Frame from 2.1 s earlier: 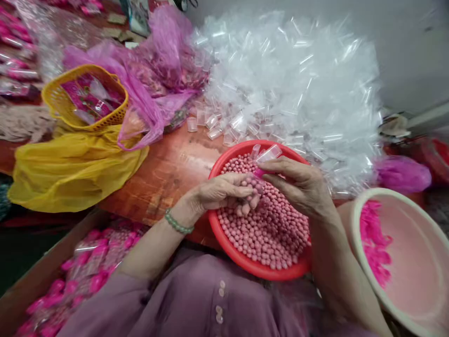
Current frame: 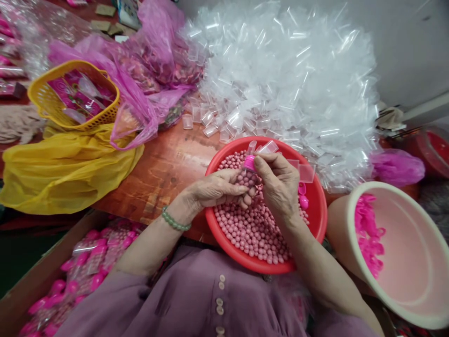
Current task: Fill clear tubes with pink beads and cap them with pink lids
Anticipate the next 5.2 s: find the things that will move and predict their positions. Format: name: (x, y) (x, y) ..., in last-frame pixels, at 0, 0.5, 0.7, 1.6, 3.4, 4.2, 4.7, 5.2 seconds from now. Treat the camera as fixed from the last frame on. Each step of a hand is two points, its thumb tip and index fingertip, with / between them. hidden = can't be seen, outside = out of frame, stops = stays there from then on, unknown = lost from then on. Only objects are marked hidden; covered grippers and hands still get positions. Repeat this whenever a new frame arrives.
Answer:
clear plastic tube of pink beads: (246, 180) (244, 179) (244, 181) (241, 176) hidden (250, 181) (212, 200) hidden
pink flip-top lid: (250, 163) (247, 162) (248, 163) (247, 162) hidden (253, 165) (213, 183) hidden
left hand: (253, 191)/(251, 189) (250, 178)/(253, 184) (251, 177)/(256, 186) (243, 165)/(248, 175) (235, 130)/(266, 161) (254, 146)/(266, 165) (207, 162)/(226, 186) unknown
right hand: (253, 157)/(253, 158) (250, 161)/(248, 159) (246, 162)/(246, 158) (231, 185)/(241, 157) unknown

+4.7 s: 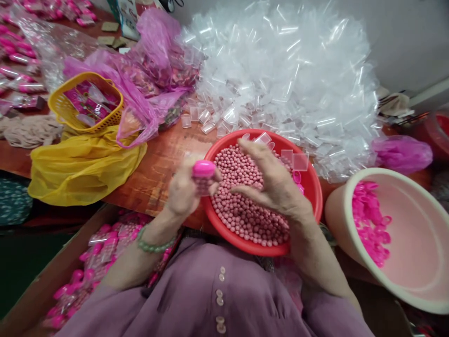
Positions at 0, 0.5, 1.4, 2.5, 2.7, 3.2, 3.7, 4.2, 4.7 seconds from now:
clear plastic tube of pink beads: hidden hidden (250, 189) (249, 180) (246, 176) (249, 169) (242, 174) (242, 173) (240, 168)
pink flip-top lid: (298, 183) (298, 183) (298, 183) (298, 183) (298, 183) (294, 175) (273, 174) (257, 180) (264, 169)
right hand: (236, 182)/(238, 140) (249, 201)/(243, 187) (255, 172)/(258, 183) (266, 189)/(262, 178) (297, 181)/(292, 178) (292, 178)/(295, 175) (276, 178)/(267, 172) (260, 170)/(257, 168) (258, 166)/(257, 159)

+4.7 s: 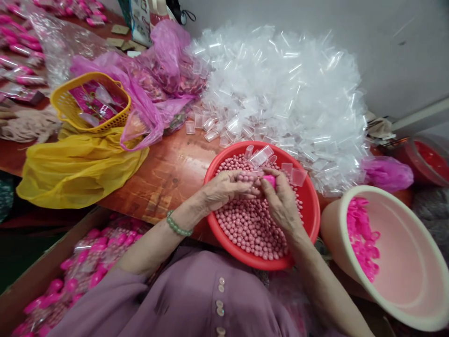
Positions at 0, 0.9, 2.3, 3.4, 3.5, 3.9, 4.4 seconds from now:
clear plastic tube of pink beads: (246, 180) (255, 183) (244, 178) (244, 181) (245, 181) (246, 183) (241, 182)
pink flip-top lid: (269, 182) (280, 175) (270, 175) (259, 175) (260, 176) (257, 170) (245, 167)
left hand: (257, 185)/(260, 179) (265, 198)/(266, 184) (253, 184)/(254, 182) (256, 187)/(252, 188) (256, 186)/(253, 187) (254, 194)/(256, 186) (249, 180)/(248, 182)
right hand: (263, 178)/(262, 171) (273, 174)/(275, 170) (267, 178)/(266, 168) (259, 180)/(255, 172) (262, 180)/(258, 173) (256, 173)/(257, 165) (228, 198)/(245, 160)

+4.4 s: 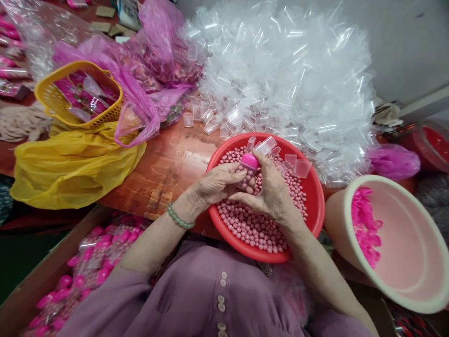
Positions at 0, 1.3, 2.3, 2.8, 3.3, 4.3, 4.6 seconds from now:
clear plastic tube of pink beads: (245, 177) (282, 170) (250, 188) hidden hidden hidden hidden
pink flip-top lid: (249, 161) (301, 156) (253, 173) hidden hidden hidden hidden
left hand: (253, 175)/(252, 176) (236, 148)/(263, 170) (253, 159)/(254, 170) unknown
right hand: (232, 194)/(248, 153) (251, 177)/(288, 146) (242, 189)/(249, 162) (294, 207)/(294, 188) (277, 173)/(273, 171) (264, 190)/(266, 191) (267, 196)/(268, 190)

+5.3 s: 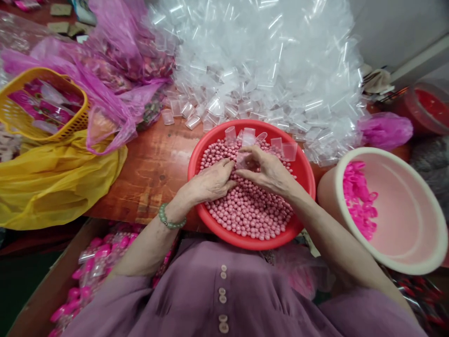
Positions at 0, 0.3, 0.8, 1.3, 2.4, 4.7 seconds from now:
clear plastic tube of pink beads: (243, 161) (234, 170) (241, 177) (249, 184) (236, 177) (239, 182)
left hand: (235, 181)/(238, 173) (224, 175)/(231, 163) (244, 190)/(240, 185) (249, 188)/(254, 181) (249, 187)/(246, 183) (256, 192)/(257, 179)
right hand: (237, 172)/(236, 152) (232, 175)/(234, 173) (243, 188)/(246, 191) (236, 181)/(245, 188) (244, 182)/(237, 169) (327, 138)/(302, 153)

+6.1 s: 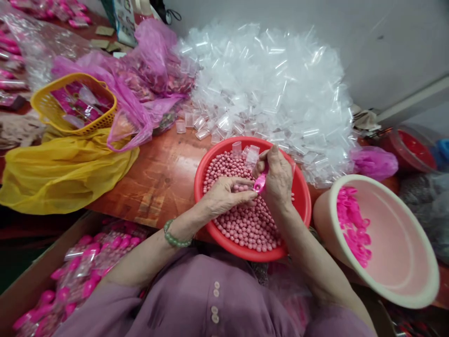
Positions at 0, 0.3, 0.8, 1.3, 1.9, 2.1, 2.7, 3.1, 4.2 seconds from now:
clear plastic tube of pink beads: (241, 188) (234, 182) (230, 179) (225, 175) (223, 179) (223, 179) (233, 184) stops
pink flip-top lid: (260, 183) (250, 184) (253, 175) (242, 175) (243, 181) (242, 182) (248, 166) (232, 173) (234, 177)
left hand: (263, 195)/(259, 188) (261, 195)/(251, 185) (253, 182)/(248, 181) (246, 177)/(243, 172) (248, 180)/(240, 182) (248, 181)/(240, 184) (253, 199)/(247, 189) unknown
right hand: (275, 143)/(261, 161) (254, 161)/(251, 165) (260, 168)/(263, 158) (246, 182)/(238, 170) (238, 191)/(237, 172) (240, 189)/(237, 173) (249, 169)/(244, 159) (234, 172)/(228, 166) (239, 178)/(234, 176)

